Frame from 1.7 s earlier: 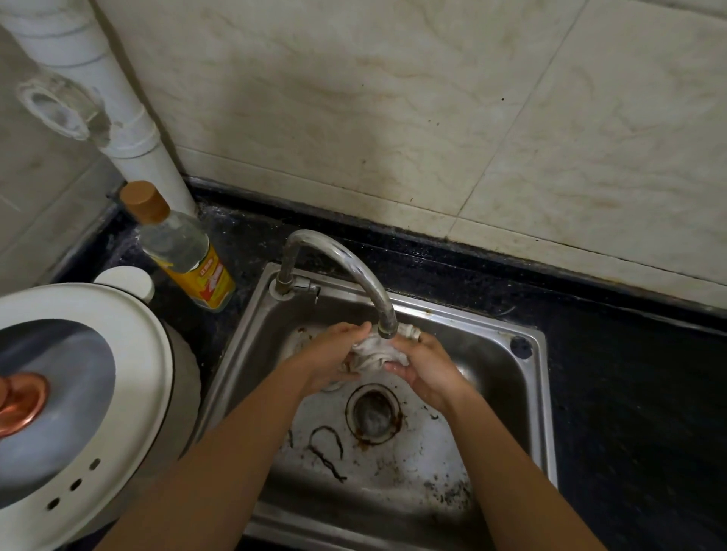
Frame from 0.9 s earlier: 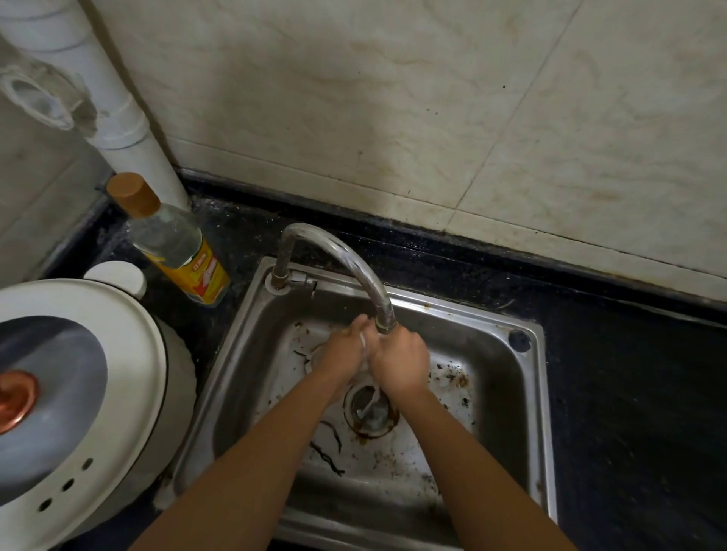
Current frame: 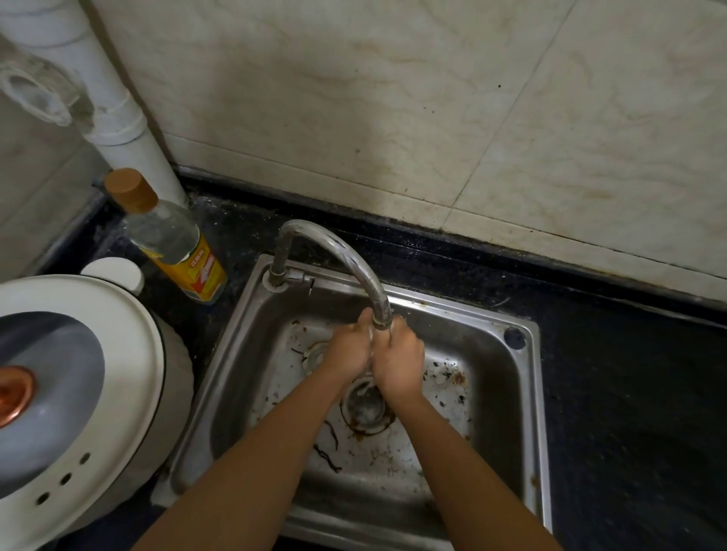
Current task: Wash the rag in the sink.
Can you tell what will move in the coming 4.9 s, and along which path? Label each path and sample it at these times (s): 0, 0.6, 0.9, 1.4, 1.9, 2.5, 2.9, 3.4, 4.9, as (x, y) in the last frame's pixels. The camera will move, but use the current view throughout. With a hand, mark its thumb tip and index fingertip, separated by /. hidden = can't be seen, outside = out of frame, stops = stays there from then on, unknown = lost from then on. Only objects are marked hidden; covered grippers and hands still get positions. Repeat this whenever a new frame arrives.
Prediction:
white stained rag: (370, 337) (367, 333) (370, 339) (369, 335) (367, 341) (355, 342) (359, 347) (361, 334) (358, 335)
left hand: (369, 307)/(378, 341) (361, 335)/(366, 321) (359, 320)/(365, 328) (359, 338)/(362, 317) (360, 338)/(366, 326) (357, 320)/(351, 341) (347, 329)/(357, 326) (358, 334)/(364, 319) (345, 301)/(356, 327)
right hand: (378, 311)/(380, 336) (380, 338)/(375, 326) (380, 346)/(378, 332) (378, 341)/(374, 326) (374, 337)/(370, 329) (367, 311)/(354, 324) (365, 333)/(358, 329) (375, 324)/(373, 341) (362, 339)/(361, 322)

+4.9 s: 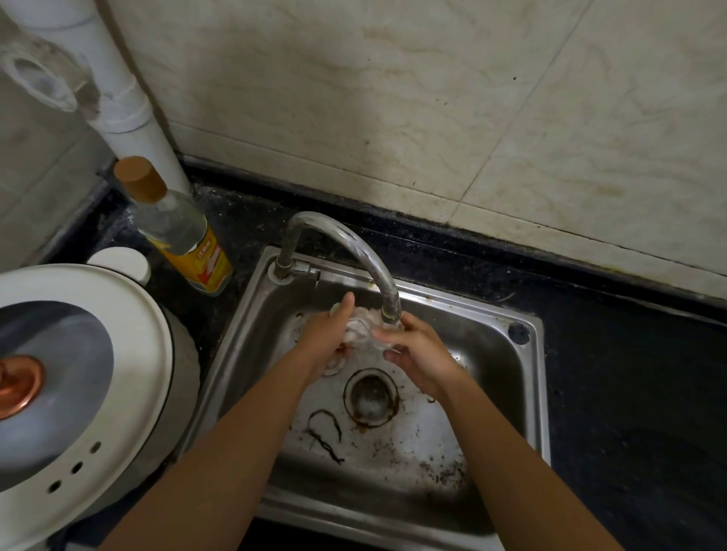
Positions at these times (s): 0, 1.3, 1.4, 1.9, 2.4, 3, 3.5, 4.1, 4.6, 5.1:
white stained rag: (365, 328) (377, 335) (380, 338) (372, 329) (375, 329) (379, 340) (377, 334) (377, 337) (381, 340) (393, 337)
left hand: (353, 294)/(363, 320) (371, 311)/(379, 331) (374, 320)/(377, 332) (361, 301)/(367, 325) (366, 316)/(377, 316) (375, 310)/(387, 331) (372, 306)/(377, 318) (367, 315)/(378, 333) (378, 310)/(386, 334) (377, 326)/(374, 313)
right hand: (369, 332)/(368, 316) (383, 310)/(378, 330) (393, 312)/(383, 334) (380, 332)/(381, 326) (396, 323)/(385, 333) (393, 326)/(385, 343) (394, 320)/(389, 325) (390, 316)/(389, 327) (394, 314)/(393, 326) (399, 325)/(394, 320)

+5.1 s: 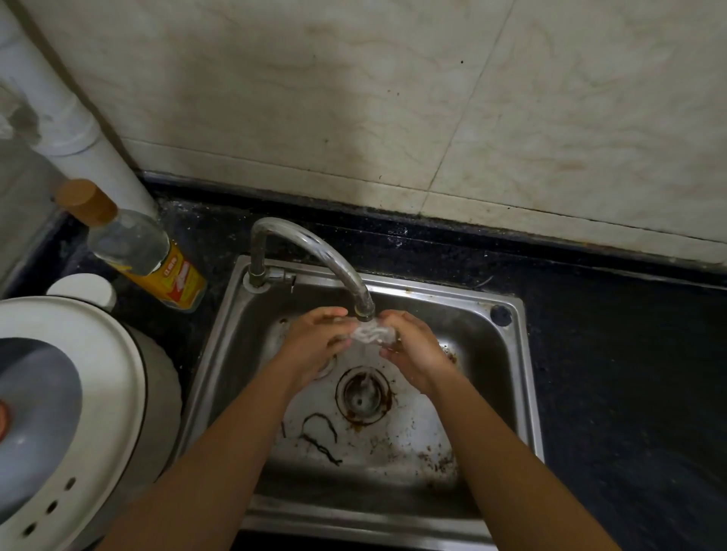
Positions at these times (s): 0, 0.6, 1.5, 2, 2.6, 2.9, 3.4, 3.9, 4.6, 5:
white stained rag: (373, 334) (349, 333) (353, 341) (351, 335) (354, 328) (351, 331) (360, 331) (345, 326) (352, 333) (346, 331)
left hand: (356, 325)/(352, 312) (342, 298)/(354, 322) (346, 301)/(361, 322) (334, 320)/(349, 332) (344, 301)/(354, 310) (337, 302)/(353, 324) (357, 304)/(365, 318) (333, 293)/(347, 319) (344, 321)/(353, 332) (337, 296)/(341, 339)
right hand: (378, 321)/(373, 317) (357, 317)/(344, 326) (362, 322)/(362, 336) (351, 323)/(353, 323) (369, 311)/(358, 334) (365, 315)/(359, 325) (373, 305)/(365, 328) (339, 318)/(341, 330) (367, 324)/(352, 338) (357, 320)/(348, 336)

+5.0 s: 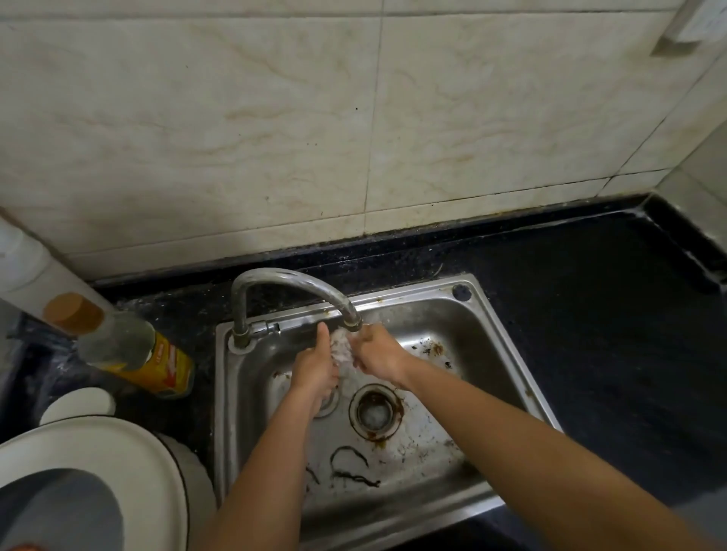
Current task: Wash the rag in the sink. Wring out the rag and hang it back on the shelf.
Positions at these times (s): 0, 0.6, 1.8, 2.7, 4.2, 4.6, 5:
white stained rag: (342, 349) (336, 345) (370, 357) (425, 364) (408, 321) (412, 309) (407, 297)
left hand: (323, 322)/(340, 358) (283, 342)/(261, 328) (329, 366)/(341, 386) (420, 380)/(407, 396) (412, 355)/(399, 342) (448, 348)/(428, 355) (389, 274)/(372, 273)
right hand: (348, 335)/(346, 351) (333, 335)/(338, 341) (365, 371)/(367, 356) (418, 357)/(434, 381) (414, 324)/(423, 319) (413, 286)/(423, 285) (410, 321)/(442, 328)

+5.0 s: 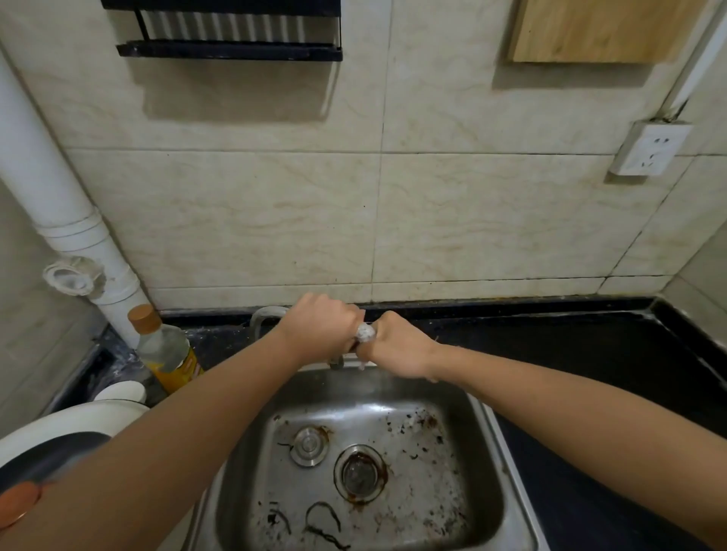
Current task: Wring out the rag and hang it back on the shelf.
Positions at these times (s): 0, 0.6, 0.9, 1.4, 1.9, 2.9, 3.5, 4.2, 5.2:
white stained rag: (365, 334) (387, 337) (377, 308) (373, 300) (383, 302) (374, 289) (362, 274) (358, 283) (314, 168)
left hand: (355, 316)/(346, 315) (373, 347)/(378, 332) (352, 285)/(351, 310) (362, 259)/(377, 285) (374, 297)/(374, 289) (354, 272)/(350, 280) (332, 261)/(347, 252) (339, 265)/(345, 272) (315, 131)/(322, 139)
right hand: (365, 353)/(380, 355) (399, 321)/(388, 345) (390, 317)/(385, 296) (380, 307)/(380, 290) (398, 287)/(389, 293) (397, 249)/(380, 273) (407, 224)/(401, 253) (374, 267)/(369, 265) (315, 162)/(311, 154)

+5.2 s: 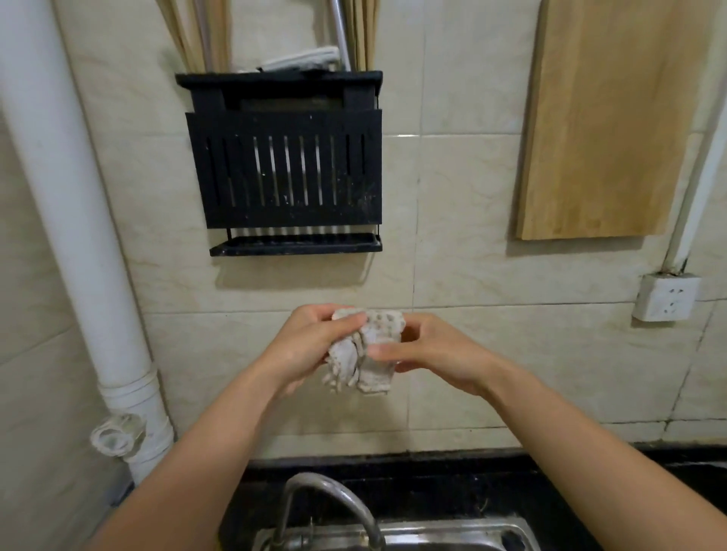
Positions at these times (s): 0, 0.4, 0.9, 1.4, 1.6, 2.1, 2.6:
white stained rag: (365, 349) (351, 292) (415, 316) (348, 273) (339, 244) (330, 242) (332, 240)
left hand: (366, 319)/(370, 321) (346, 287)/(344, 289) (325, 288)/(332, 282) (326, 275)/(334, 279) (319, 232)/(314, 249) (322, 254)/(319, 239) (323, 243)/(315, 241)
right hand: (367, 346)/(361, 335) (361, 262)/(363, 276) (390, 295)/(410, 299) (352, 243)/(363, 259) (360, 225)/(373, 234) (342, 265)/(342, 233) (358, 243)/(348, 230)

